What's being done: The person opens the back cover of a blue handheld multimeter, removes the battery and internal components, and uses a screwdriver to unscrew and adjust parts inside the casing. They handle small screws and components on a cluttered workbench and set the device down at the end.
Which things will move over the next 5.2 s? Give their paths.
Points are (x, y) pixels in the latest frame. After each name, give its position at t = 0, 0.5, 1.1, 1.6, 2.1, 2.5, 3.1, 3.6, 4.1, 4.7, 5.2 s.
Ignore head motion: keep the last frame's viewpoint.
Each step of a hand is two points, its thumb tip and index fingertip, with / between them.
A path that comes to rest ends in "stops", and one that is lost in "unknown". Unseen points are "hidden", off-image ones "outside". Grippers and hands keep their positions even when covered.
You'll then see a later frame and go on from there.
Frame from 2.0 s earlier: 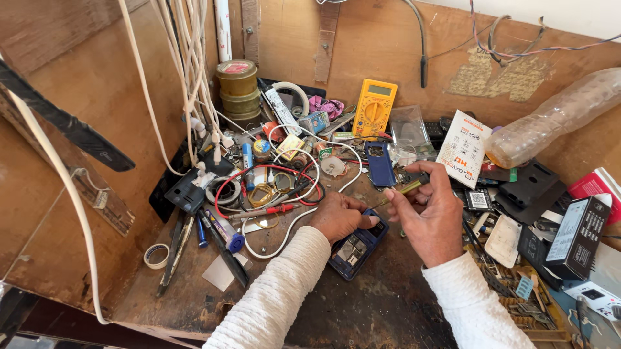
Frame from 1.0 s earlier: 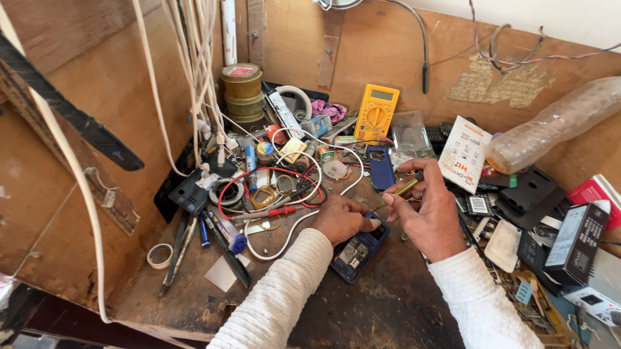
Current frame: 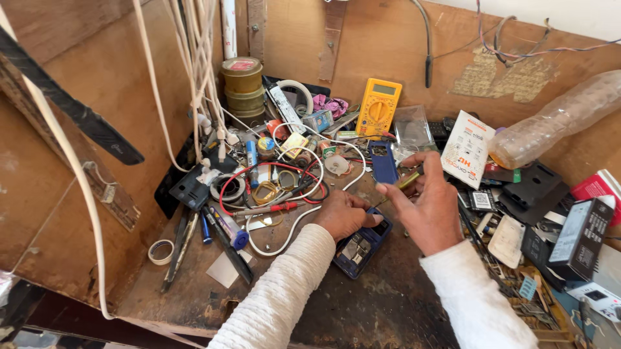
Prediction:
right hand: (383, 183)/(409, 163) (384, 190)/(401, 164) (383, 188)/(400, 168) (379, 187)/(400, 170) (380, 189)/(395, 168) (381, 190)/(397, 167) (379, 191)/(394, 165) (378, 189)/(405, 171) (376, 184)/(402, 172) (379, 192)/(392, 178) (388, 191)/(404, 172)

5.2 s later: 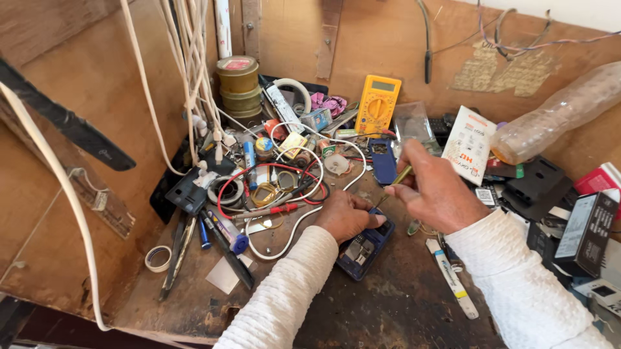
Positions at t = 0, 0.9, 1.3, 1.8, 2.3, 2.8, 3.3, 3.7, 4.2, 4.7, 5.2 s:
blue mobile phone body: (364, 246) (363, 238) (359, 236) (356, 234) (358, 233) (358, 229) (358, 231) (354, 228) (348, 221) (357, 224) (362, 213)
yellow-green screwdriver: (398, 180) (395, 182) (399, 181) (397, 179) (399, 181) (402, 180) (401, 188) (468, 208) (458, 222) (444, 220) (440, 225)
left hand: (382, 221)/(377, 212) (382, 215)/(373, 209) (376, 211)/(367, 202) (377, 209)/(369, 201) (378, 208)/(371, 201) (377, 206)/(371, 199) (374, 206)/(367, 199) (373, 204)/(370, 201) (361, 192)/(358, 188) (356, 194)/(359, 181) (345, 200)/(347, 167)
right hand: (389, 189)/(405, 169) (377, 175)/(399, 161) (381, 175)/(400, 157) (371, 174)/(399, 156) (386, 174)/(402, 158) (383, 173)/(409, 157) (380, 173)/(407, 161) (445, 190)/(464, 188) (453, 216)/(459, 213) (443, 215)/(450, 209) (431, 201)/(419, 188)

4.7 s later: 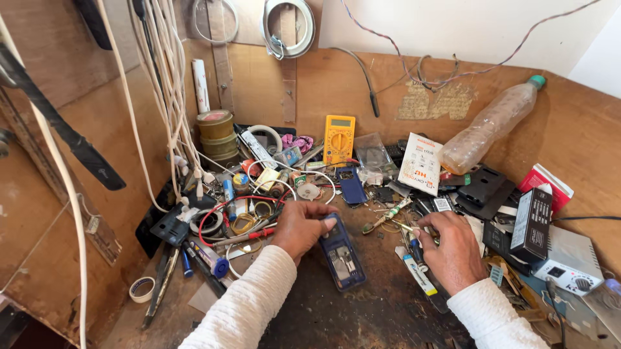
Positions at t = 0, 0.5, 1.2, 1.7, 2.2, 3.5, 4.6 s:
blue mobile phone body: (341, 252) (343, 240) (336, 236) (338, 235) (336, 229) stops
yellow-green screwdriver: (411, 230) (408, 234) (403, 241) stops
worn green and white toothbrush: (387, 215) (387, 215) (387, 215) (380, 212) (397, 171) (304, 217) (301, 224)
left hand: (336, 223)/(338, 211) (325, 229)/(324, 198) (324, 233)/(317, 213) (326, 240)/(323, 228) (331, 236)/(329, 221) (330, 237)/(317, 209) (331, 236)/(318, 214)
right hand: (418, 232)/(423, 226) (407, 222)/(394, 212) (438, 213)/(435, 205) (398, 221)/(394, 211) (433, 190)/(427, 182) (354, 234)/(345, 211) (353, 236)/(342, 212)

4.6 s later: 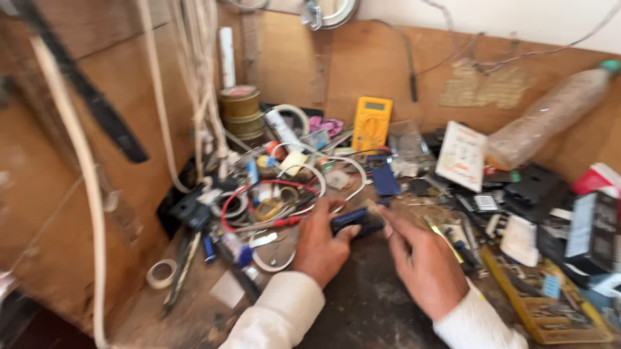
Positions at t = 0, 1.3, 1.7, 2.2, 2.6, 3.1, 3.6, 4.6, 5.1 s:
blue mobile phone body: (357, 223) (360, 223) (364, 220) (385, 218) (378, 215) (376, 220) (378, 215) (363, 226) (358, 213)
worn green and white toothbrush: (383, 220) (406, 217) (410, 211) (409, 192) (406, 196) (388, 207) (400, 204) (409, 230) (399, 218)
left hand: (354, 228)/(341, 204) (351, 231)/(352, 212) (353, 232)/(352, 214) (393, 216)/(394, 204) (382, 209)/(380, 194) (381, 213)/(378, 211) (383, 211)/(383, 200) (367, 222)/(356, 213) (362, 221)/(357, 210)
right hand: (381, 229)/(371, 203) (409, 222)/(406, 204) (405, 226)/(405, 218) (400, 209)/(404, 196) (403, 219)/(398, 189) (402, 224)/(396, 193) (400, 228)/(396, 197) (411, 246)/(414, 226) (403, 231)/(403, 208)

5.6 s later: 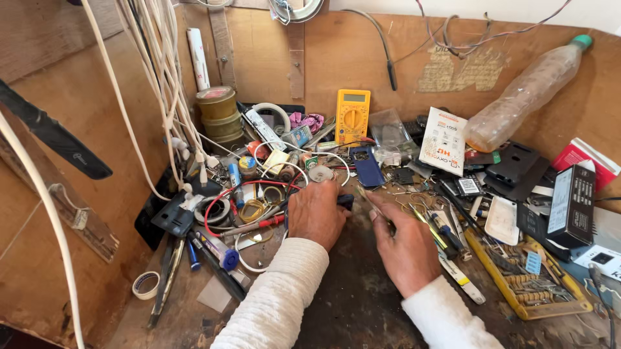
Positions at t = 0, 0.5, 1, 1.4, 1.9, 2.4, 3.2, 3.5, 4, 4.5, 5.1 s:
blue mobile phone body: (342, 203) (342, 203) (354, 203) (360, 199) (353, 198) (355, 194) (354, 209) (361, 215) (368, 214) stops
worn green and white toothbrush: (373, 204) (369, 215) (406, 202) (383, 189) (363, 197) (374, 185) (400, 203) (394, 210) (349, 217) (350, 218) (356, 201)
left hand: (341, 207)/(338, 198) (346, 210)/(336, 203) (355, 186)/(353, 169) (362, 198)/(357, 184) (360, 199)/(356, 191) (358, 191)/(358, 176) (345, 212)/(340, 186) (353, 222)/(351, 210) (351, 222)/(348, 218) (354, 220)/(354, 212) (365, 218)/(364, 216)
right hand: (370, 218)/(365, 198) (368, 224)/(365, 207) (407, 218)/(414, 190) (382, 203)/(381, 168) (378, 212)/(372, 178) (374, 211)/(369, 178) (400, 222)/(402, 196) (392, 222)/(389, 197) (360, 219)/(357, 192) (363, 230)/(358, 202) (365, 221)/(359, 192)

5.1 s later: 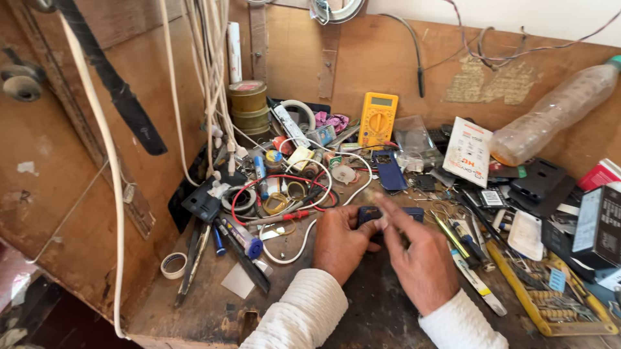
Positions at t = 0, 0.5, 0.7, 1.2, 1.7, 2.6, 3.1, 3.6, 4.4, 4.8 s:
blue mobile phone body: (388, 218) (392, 219) (393, 218) (392, 221) (386, 223) (387, 223) (387, 223) (379, 222) (393, 214) (405, 220)
worn green and white toothbrush: (376, 204) (366, 211) (364, 211) (380, 214) (400, 220) (427, 220) (425, 219) (415, 224) (444, 205) (431, 202)
left hand: (381, 222)/(380, 220) (374, 222)/(375, 224) (377, 223)/(380, 218) (381, 223)/(382, 215) (379, 226)/(378, 216) (376, 226)/(373, 218) (377, 225)/(374, 219) (374, 226)/(371, 218) (379, 223)/(375, 211) (411, 229)/(411, 203)
right hand: (383, 225)/(379, 195) (384, 234)/(372, 202) (383, 234)/(372, 203) (393, 233)/(389, 205) (407, 234)/(405, 211) (424, 235)/(424, 212) (415, 231)/(417, 210) (411, 237)/(409, 210) (418, 223)/(419, 214) (415, 222)/(415, 204)

